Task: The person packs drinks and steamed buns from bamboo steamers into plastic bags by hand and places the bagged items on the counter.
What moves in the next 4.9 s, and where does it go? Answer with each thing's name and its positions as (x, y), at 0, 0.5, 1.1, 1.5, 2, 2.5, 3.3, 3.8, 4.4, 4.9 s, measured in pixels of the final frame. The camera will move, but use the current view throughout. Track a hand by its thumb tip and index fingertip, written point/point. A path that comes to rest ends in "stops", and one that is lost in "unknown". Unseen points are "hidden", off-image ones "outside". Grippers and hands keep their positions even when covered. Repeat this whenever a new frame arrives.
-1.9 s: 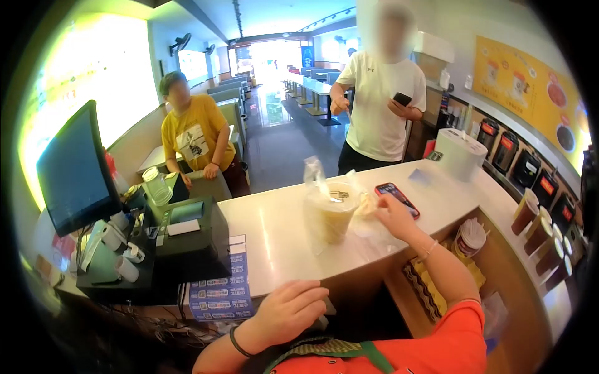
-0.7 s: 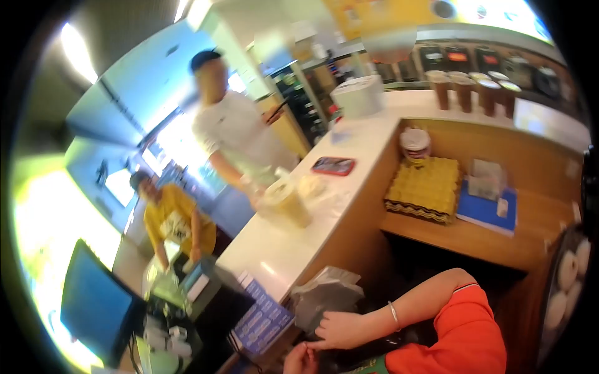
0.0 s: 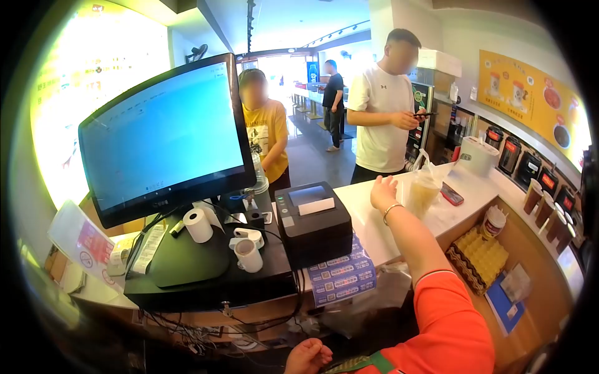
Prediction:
drink cup in a clear plastic bag: (422, 193) (422, 193) (422, 193) (422, 193) (421, 200) (428, 192) (436, 193) (421, 187) stops
wrapped drinking straw: hidden hidden (367, 177) (471, 141) (454, 158) (435, 173) hidden hidden hidden hidden
left hand: (317, 344)/(322, 343) (341, 343)/(340, 342) (376, 317)/(382, 322) (440, 187)/(423, 168) (420, 170)/(418, 170) (430, 153)/(428, 148) (434, 161)/(432, 155) (507, 205)/(506, 207) (550, 209)/(557, 219) (490, 268)/(497, 257)
right hand: (378, 191)/(381, 178) (390, 188)/(395, 182) (381, 190)/(377, 183) (481, 134)/(477, 131) (426, 180)/(421, 177) (444, 168)/(442, 167) (441, 198)/(435, 177) (419, 197)/(422, 180) (465, 211)/(471, 191) (468, 270)/(470, 260)

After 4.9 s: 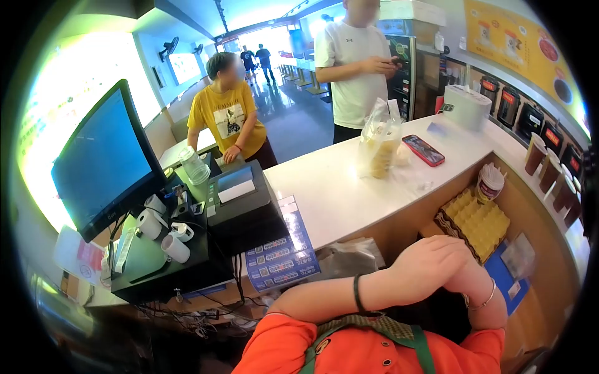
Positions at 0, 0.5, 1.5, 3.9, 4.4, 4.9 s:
left hand: (452, 270)/(463, 255) (330, 340)/(346, 333) unknown
right hand: (424, 264)/(426, 251) (360, 366)/(339, 343) unknown

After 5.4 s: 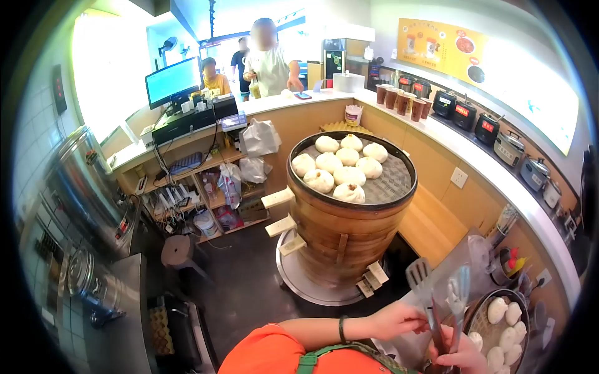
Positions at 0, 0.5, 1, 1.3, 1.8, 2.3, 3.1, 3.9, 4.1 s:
slotted metal tongs: (444, 313) (436, 313) (459, 323) (459, 332) (351, 312) (187, 225) (183, 170) hidden hidden
left hand: (420, 327)/(427, 325) (420, 321)/(427, 320) (448, 328)/(455, 328) (451, 340)/(459, 336) (337, 311)/(347, 307) (196, 263)/(201, 264) (182, 204)/(181, 198) (236, 154)/(232, 154) (233, 156)/(230, 156)
right hand: (437, 363)/(428, 335) (440, 365)/(426, 332) outside/(452, 335) outside/(453, 348) (356, 367)/(347, 330) (199, 270)/(208, 245) (233, 128)/(242, 117) (298, 99)/(305, 93) (307, 93)/(312, 93)

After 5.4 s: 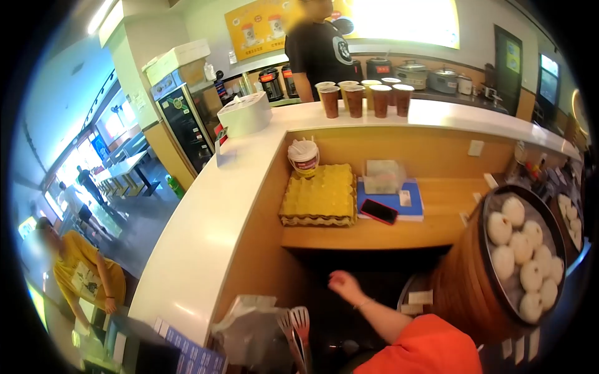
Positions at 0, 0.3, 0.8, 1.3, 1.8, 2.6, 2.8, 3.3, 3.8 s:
slotted metal tongs: (299, 341) outside hidden (559, 313) hidden hidden hidden hidden hidden
left hand: outside/(310, 373) outside outside outside unknown
right hand: (320, 299)/(319, 293) outside unknown

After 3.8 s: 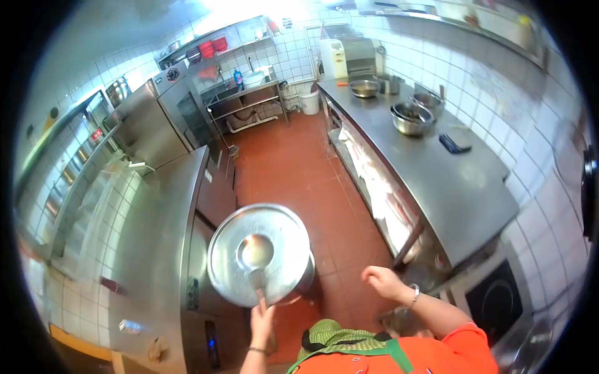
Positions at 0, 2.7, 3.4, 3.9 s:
slotted metal tongs: (262, 301) hidden (258, 122) (331, 152)

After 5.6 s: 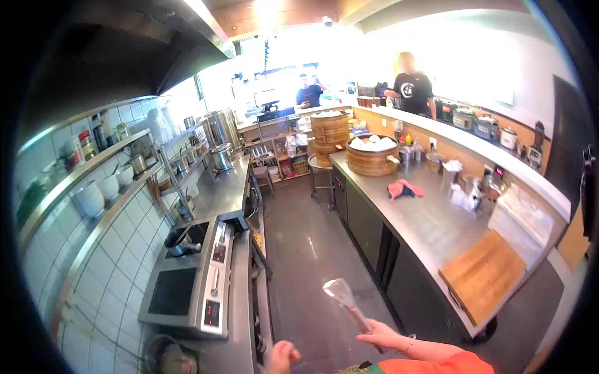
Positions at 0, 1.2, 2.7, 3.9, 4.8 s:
slotted metal tongs: (353, 310) (246, 164) hidden hidden hidden
left hand: (292, 343)/(296, 351) (250, 167)/(243, 164) (251, 137)/(248, 135) (258, 139)/(257, 135) (264, 137)/(263, 134)
right hand: (358, 338)/(361, 328) (292, 122)/(291, 121) (285, 109)/(287, 106) (292, 103)/(296, 99) (294, 105)/(297, 100)

